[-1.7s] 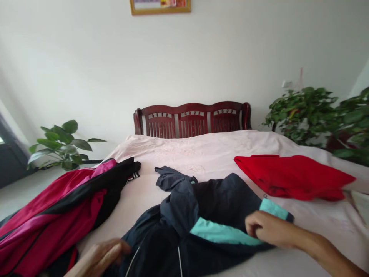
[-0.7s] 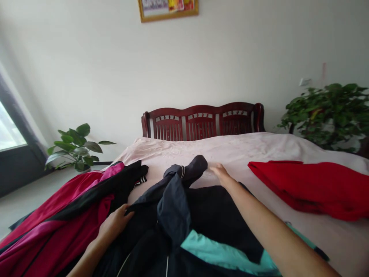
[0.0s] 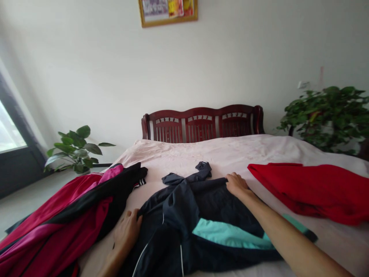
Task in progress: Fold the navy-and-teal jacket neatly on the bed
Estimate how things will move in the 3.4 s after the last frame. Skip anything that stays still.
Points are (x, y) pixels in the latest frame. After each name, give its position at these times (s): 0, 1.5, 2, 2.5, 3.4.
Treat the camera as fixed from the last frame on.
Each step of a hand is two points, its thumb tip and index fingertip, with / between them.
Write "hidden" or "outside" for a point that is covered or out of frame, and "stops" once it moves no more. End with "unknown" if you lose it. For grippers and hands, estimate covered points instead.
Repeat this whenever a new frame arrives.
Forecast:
navy-and-teal jacket: (199, 223) (212, 242) (211, 226) (201, 202) (192, 217)
left hand: (140, 214)/(140, 212) (157, 198)/(157, 190) (168, 227)/(172, 222) (183, 221)/(192, 227) (146, 221)/(146, 212)

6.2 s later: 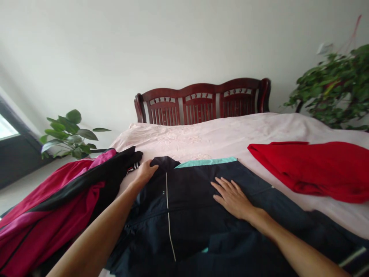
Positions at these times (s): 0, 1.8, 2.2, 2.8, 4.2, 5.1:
navy-and-teal jacket: (202, 215) (212, 217) (194, 201) (195, 204) (197, 224) (184, 207)
left hand: (163, 168)/(161, 166) (139, 200)/(147, 193) (139, 176)/(137, 175) (129, 197)/(128, 195) outside/(151, 254) (125, 244)/(131, 246)

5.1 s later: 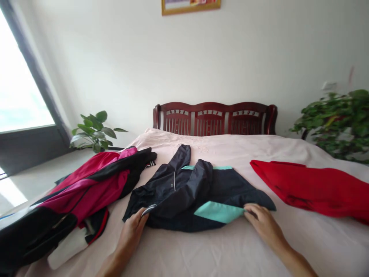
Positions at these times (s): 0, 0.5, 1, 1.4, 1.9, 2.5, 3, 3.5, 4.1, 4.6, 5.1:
navy-and-teal jacket: (193, 196) (202, 203) (201, 206) (201, 204) (201, 204) (198, 206) (194, 203) (195, 198) (193, 200) (192, 202) (194, 204)
left hand: (149, 212)/(151, 217) (144, 215)/(145, 213) (131, 239)/(143, 236) (140, 194)/(132, 187) (138, 187)/(138, 179) (153, 206)/(157, 195) unknown
right hand: (246, 210)/(243, 210) (284, 254)/(272, 243) (302, 255)/(289, 249) (227, 234)/(221, 215) (223, 229)/(218, 211) (232, 229)/(224, 213) (282, 260)/(269, 245) (272, 222)/(270, 225) (233, 213)/(229, 199) (223, 223)/(218, 209) (188, 182)/(177, 176)

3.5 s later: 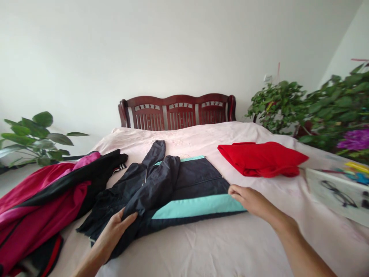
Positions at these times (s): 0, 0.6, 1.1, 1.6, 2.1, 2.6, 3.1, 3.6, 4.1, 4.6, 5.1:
navy-and-teal jacket: (167, 192) (167, 195) (168, 196) (169, 198) (167, 200) (166, 198) (170, 195) (168, 194) (172, 195) (170, 195) (168, 195)
left hand: (140, 210)/(142, 206) (129, 225)/(120, 233) unknown
right hand: (233, 194)/(232, 197) (204, 196)/(201, 184) (197, 207)/(192, 195) (162, 178)/(150, 174) (163, 172)/(158, 173) (176, 172)/(172, 173) (201, 173)/(194, 174) (235, 192)/(222, 189) (236, 203)/(226, 197) (235, 204)/(226, 198) (237, 202)/(224, 194)

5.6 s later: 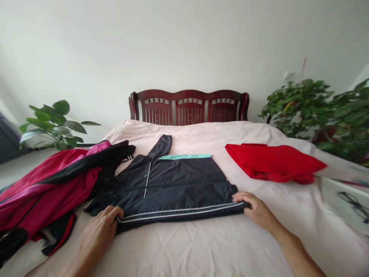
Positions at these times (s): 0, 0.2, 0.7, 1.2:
left hand: (113, 220)/(121, 220) (112, 218)/(125, 210) (157, 209)/(159, 194) (136, 210)/(138, 195)
right hand: (247, 211)/(234, 203) (253, 207)/(239, 197) (201, 201)/(199, 186) (214, 194)/(214, 182)

